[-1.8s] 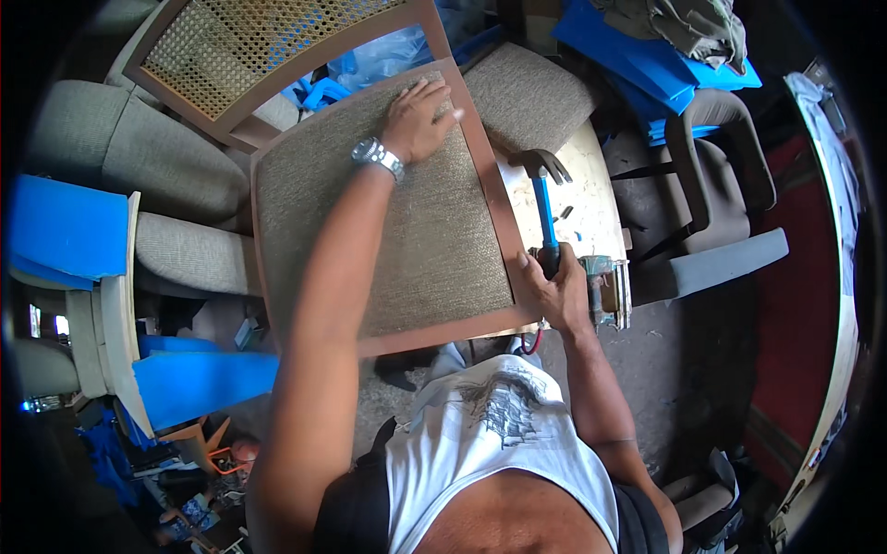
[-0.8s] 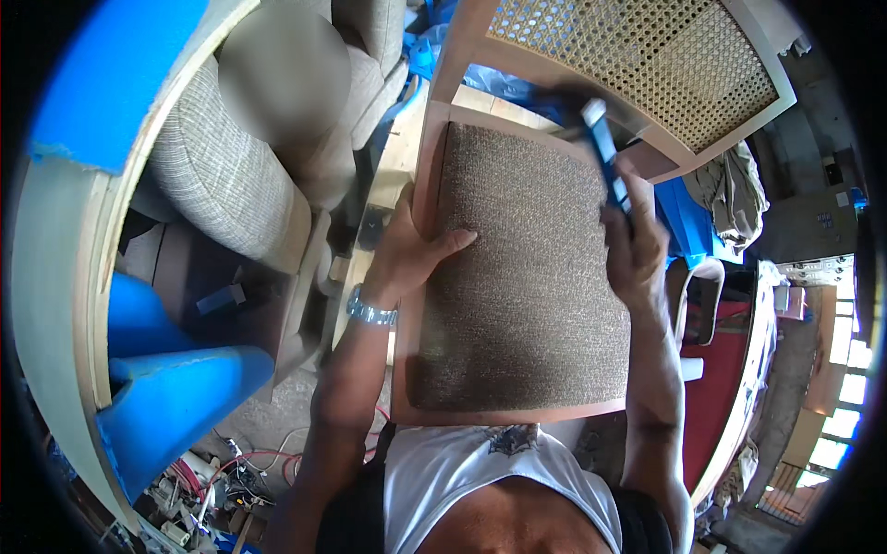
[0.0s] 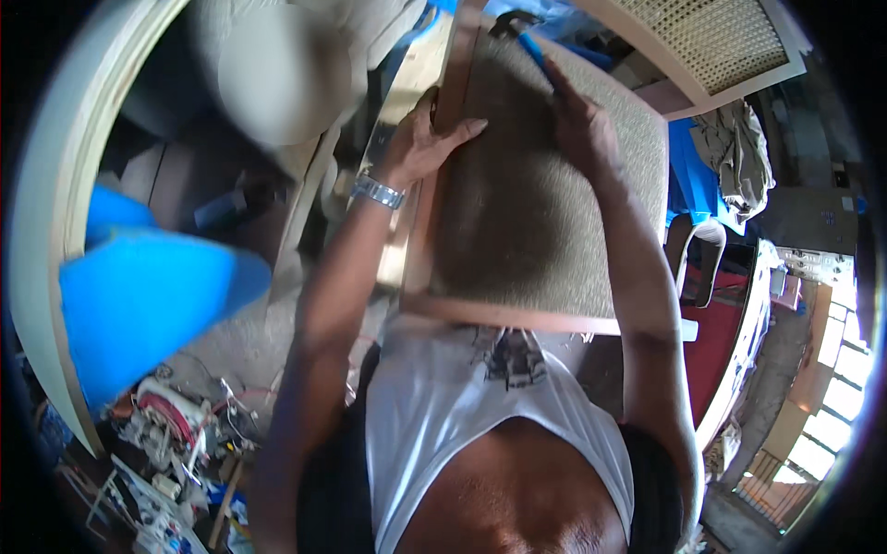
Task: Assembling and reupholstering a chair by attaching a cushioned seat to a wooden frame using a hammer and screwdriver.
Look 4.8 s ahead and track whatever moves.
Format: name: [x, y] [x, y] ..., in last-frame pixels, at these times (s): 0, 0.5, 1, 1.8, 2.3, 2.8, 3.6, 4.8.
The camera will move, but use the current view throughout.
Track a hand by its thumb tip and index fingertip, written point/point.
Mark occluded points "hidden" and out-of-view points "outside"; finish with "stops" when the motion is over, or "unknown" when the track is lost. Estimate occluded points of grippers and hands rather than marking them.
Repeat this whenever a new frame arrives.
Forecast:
claw hammer with blue handle: [532, 50] [580, 169] [627, 275] [663, 242] [660, 259] [645, 264] [653, 355] [599, 385]
woven seat cushion with white underside: [541, 187] [543, 182] [555, 183] [527, 201] [571, 226] [580, 224] [525, 233] [495, 197]
left hand: [481, 131]/[442, 90] [439, 288]/[435, 277] [443, 286]/[435, 278] [481, 231]/[503, 178] [611, 318]/[631, 267] [620, 326]/[632, 301] [623, 366]/[642, 335] [651, 321]/[649, 312]
right hand: [554, 101]/[550, 61] [582, 242]/[596, 192] [596, 311]/[611, 272] [653, 265]/[648, 261] [655, 273]/[643, 276] [642, 272]/[629, 273] [641, 361]/[635, 356] [588, 389]/[584, 386]

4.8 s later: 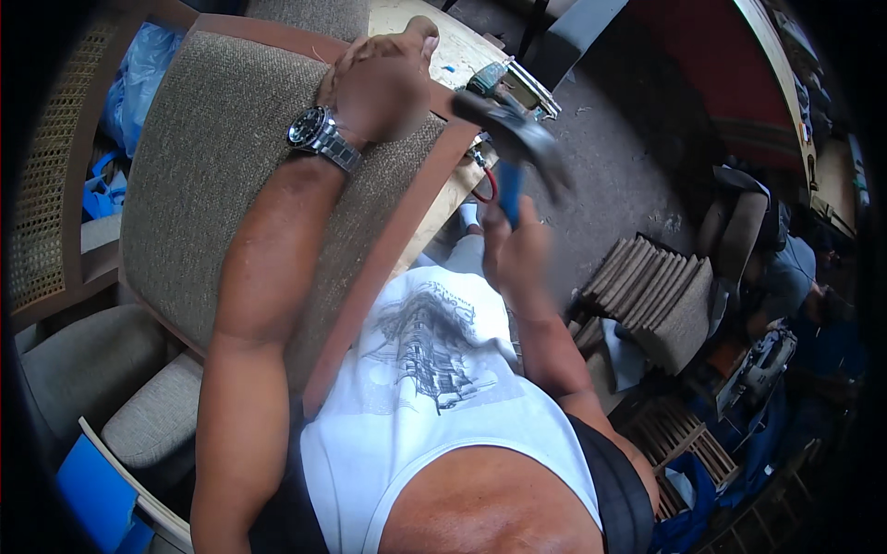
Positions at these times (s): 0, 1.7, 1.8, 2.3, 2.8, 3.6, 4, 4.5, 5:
claw hammer with blue handle: [510, 183] [556, 245] [551, 226] [552, 237] hidden hidden [546, 295] [530, 250] [525, 245]
woven seat cushion with white underside: [256, 201] [270, 189] [252, 213] [238, 211] [238, 211] [246, 198] [264, 178] [273, 189] [264, 166]
left hand: [435, 43]/[429, 37] [106, 359]/[109, 318] [274, 384]/[229, 383] [424, 418]/[412, 418] [399, 456]/[336, 448] [187, 320]/[149, 317] [148, 272]/[133, 276] [261, 205]/[235, 172] [408, 170]/[420, 130]
right hand: [493, 212]/[493, 210] [550, 254]/[554, 268] [546, 237]/[555, 248] [564, 242]/[575, 239] [571, 280]/[582, 274] [568, 306]/[579, 300] [555, 314]/[559, 312] [541, 267]/[541, 270] [533, 264]/[536, 267]

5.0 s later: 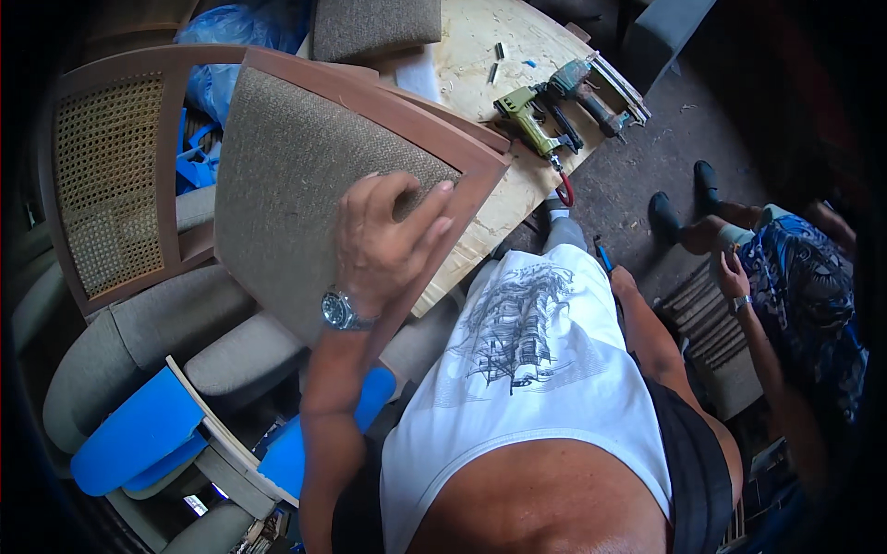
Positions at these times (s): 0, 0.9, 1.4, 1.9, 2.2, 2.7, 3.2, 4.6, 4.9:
claw hammer with blue handle: [603, 255] [614, 243] [625, 243] [624, 238] [620, 234] [606, 213] [470, 238] [475, 281] [553, 253]
woven seat cushion with white underside: [319, 194] [340, 200] [346, 184] [337, 182] [337, 179] [347, 206] [340, 277] [326, 360] [326, 360]
left hand: [437, 223]/[444, 188] [339, 92]/[336, 83] [301, 43]/[300, 44] [381, 70]/[371, 70] [384, 92]/[379, 80] [297, 102]/[271, 83] [285, 325]/[273, 292] [354, 413]/[344, 402] [369, 415]/[331, 409]
right hand: [608, 276]/[610, 279] [615, 262]/[621, 269] [631, 260]/[634, 270] [627, 259]/[630, 266] [623, 251]/[628, 255] [627, 242]/[631, 247] [484, 294]/[496, 312] [472, 344]/[483, 346] [542, 320]/[551, 330]

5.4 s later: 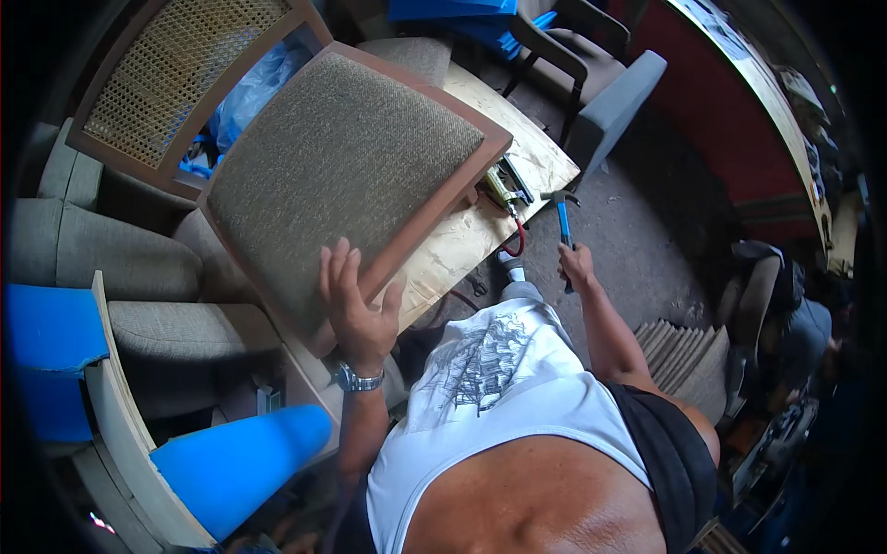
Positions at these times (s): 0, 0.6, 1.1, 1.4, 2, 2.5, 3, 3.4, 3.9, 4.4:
claw hammer with blue handle: [564, 226] [538, 154] [538, 174] stops
woven seat cushion with white underside: [340, 173] [372, 115] [360, 122] [349, 86] [286, 33] [416, 181] [400, 136] [355, 157] [362, 169] [379, 148]
left hand: [397, 282]/[358, 252] [392, 206]/[330, 202] [365, 221]/[301, 239] [282, 212]/[210, 255] unknown
right hand: [559, 245]/[563, 256] [548, 155]/[550, 157] [512, 96]/[497, 68] [441, 58]/[426, 11] outside [534, 132]/[519, 143] [496, 136]/[495, 167] [459, 141]/[464, 171] [450, 159]/[458, 192] [540, 219]/[542, 232]

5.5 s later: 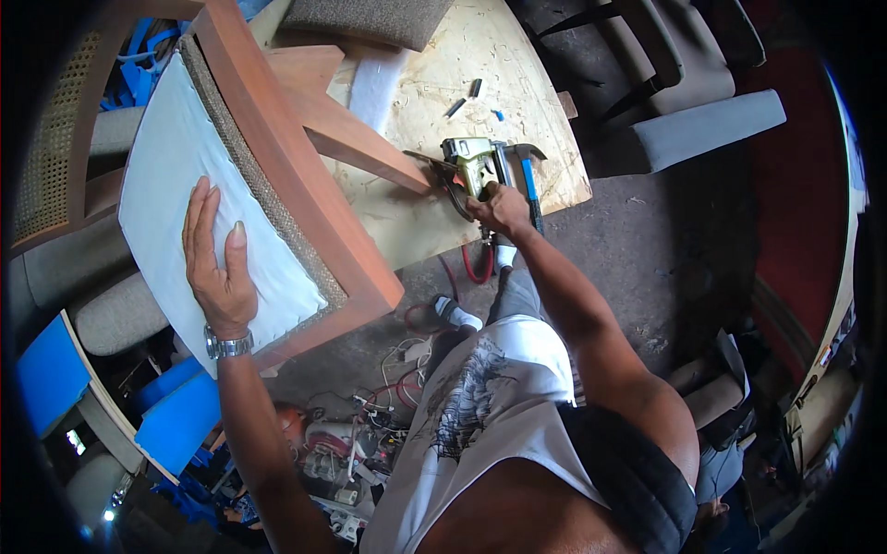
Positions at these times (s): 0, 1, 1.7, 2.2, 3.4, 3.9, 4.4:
woven seat cushion with white underside: hidden [177, 274] [207, 268] [224, 237] [229, 236] [236, 235] [236, 230]
long screwdriver: hidden [446, 166] [348, 431] [346, 408] [316, 442] [306, 428] [287, 426]
right hand: [469, 202]/[488, 198] [442, 183]/[458, 178] [394, 474]/[380, 464] [391, 450]/[363, 433] [355, 480]/[327, 469] [343, 469]/[312, 452] [333, 481]/[285, 449]

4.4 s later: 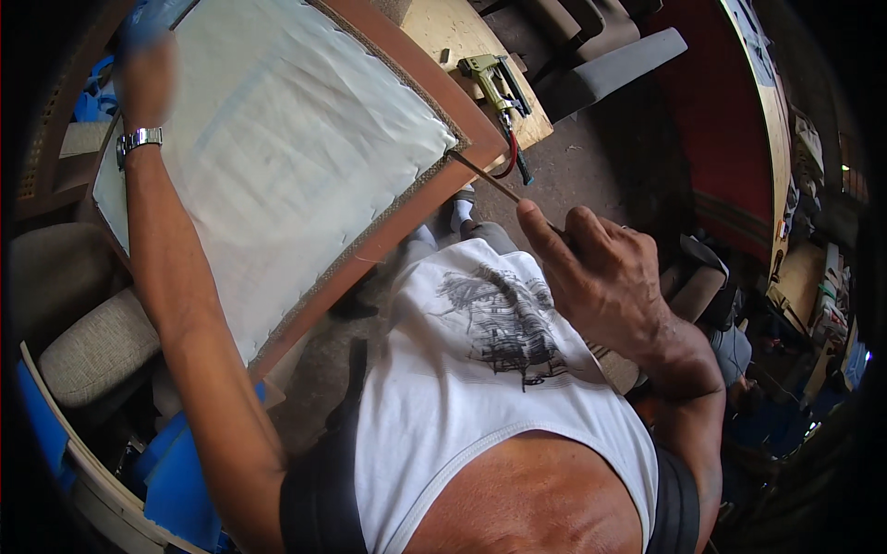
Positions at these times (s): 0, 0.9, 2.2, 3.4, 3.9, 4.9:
woven seat cushion with white underside: [277, 159] [272, 148] [283, 150] [288, 159] [282, 161] [293, 170]
long screwdriver: [510, 194] [500, 187] [561, 103] [528, 89] [541, 77] [531, 76]
left hand: [169, 38]/[163, 33] [175, 36]/[172, 32] [161, 243]/[156, 279] [163, 252]/[158, 280] [163, 262]/[160, 285] [166, 260]/[159, 282]
right hand: [560, 261]/[528, 206] [512, 216]/[511, 196] [613, 103]/[585, 97] [562, 86]/[544, 84] [585, 80]/[565, 74] [582, 66]/[552, 62]

